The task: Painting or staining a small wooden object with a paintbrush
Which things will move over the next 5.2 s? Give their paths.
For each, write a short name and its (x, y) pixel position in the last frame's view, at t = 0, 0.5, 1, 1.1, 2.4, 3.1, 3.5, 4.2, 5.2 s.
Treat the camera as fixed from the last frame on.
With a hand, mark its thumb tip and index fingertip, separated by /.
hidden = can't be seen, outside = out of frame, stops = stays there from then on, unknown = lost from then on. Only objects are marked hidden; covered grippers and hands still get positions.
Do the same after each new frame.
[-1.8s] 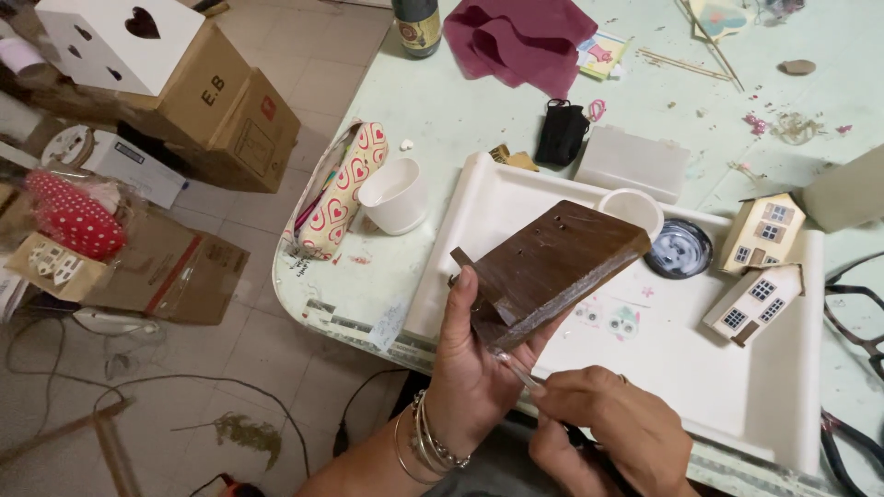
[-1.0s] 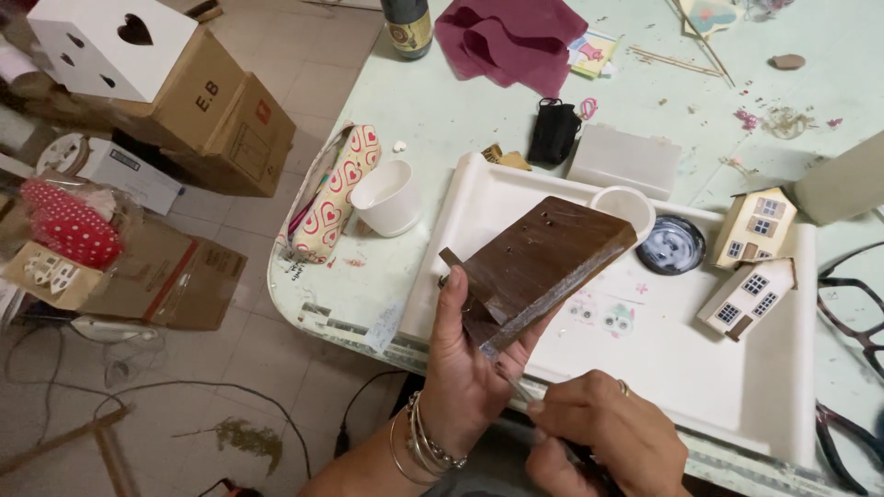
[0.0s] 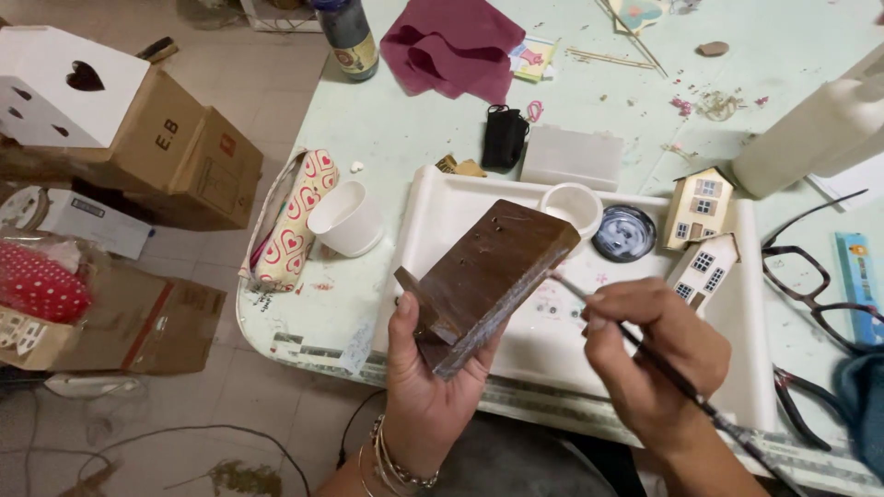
dark brown wooden stand: (488, 284) (465, 290) (464, 291) (465, 290) (462, 285) (466, 288) stops
long black-handled paintbrush: (670, 374) (748, 308) (707, 258) (697, 255) (683, 354) (704, 366) (629, 423) (669, 390) (632, 419)
left hand: (408, 296)/(438, 265) (375, 302)/(414, 271) stops
right hand: (596, 316)/(596, 312) (616, 231)/(609, 223) (596, 218)/(590, 213) (595, 220)/(588, 214) (635, 324)/(632, 309) (658, 325)/(655, 308) (589, 393)/(575, 388) (625, 363)/(613, 351) (584, 385)/(571, 380)

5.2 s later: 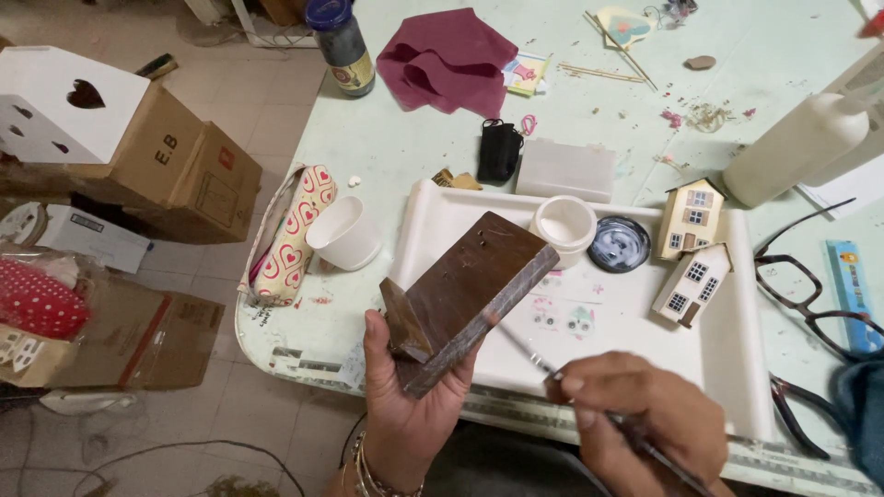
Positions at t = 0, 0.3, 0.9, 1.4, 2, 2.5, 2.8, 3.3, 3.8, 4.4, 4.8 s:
long black-handled paintbrush: (630, 432) (679, 388) (701, 385) (623, 457) (604, 451) (579, 470) (607, 445) (569, 480) (569, 476) (582, 483) (582, 465)
left hand: (372, 315)/(414, 282) (369, 316)/(413, 282) (372, 315)/(412, 282) (381, 307)/(421, 273) (391, 303)/(428, 282) (389, 303)/(424, 278) (392, 305)/(433, 279) (391, 302)/(436, 274) stops
right hand: (583, 399)/(570, 393) (633, 361)/(627, 344) (663, 350)/(655, 340) (586, 417)/(565, 422) (565, 426)/(553, 439) (536, 440)/(526, 439) (564, 424)/(553, 422) (525, 448)/(520, 462) (532, 459)/(528, 457) (548, 469)/(542, 451) (542, 437)/(530, 437)

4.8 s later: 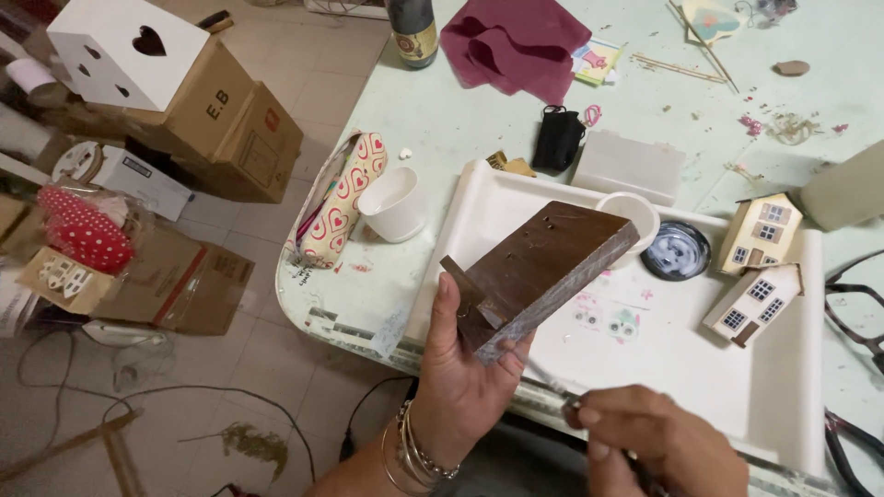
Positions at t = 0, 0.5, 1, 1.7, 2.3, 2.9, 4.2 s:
dark brown wooden stand: (539, 277) (534, 280) (537, 287) (549, 298) (564, 306) (567, 303) (572, 307)
long black-handled paintbrush: (635, 465) (693, 445) (775, 419) (829, 417) (807, 434) (686, 471) (874, 427)
left hand: (444, 274)/(488, 250) (441, 277)/(487, 250) (439, 282)/(482, 256) (453, 289)/(501, 264) (468, 293)/(521, 270) (472, 290)/(520, 272) (468, 298)/(519, 271)
right hand: (593, 431)/(581, 429) (641, 418)/(632, 412) (724, 375)/(713, 371) (745, 352)/(754, 334) (705, 360)/(713, 352) (611, 416)/(615, 414) (778, 353)/(797, 348)

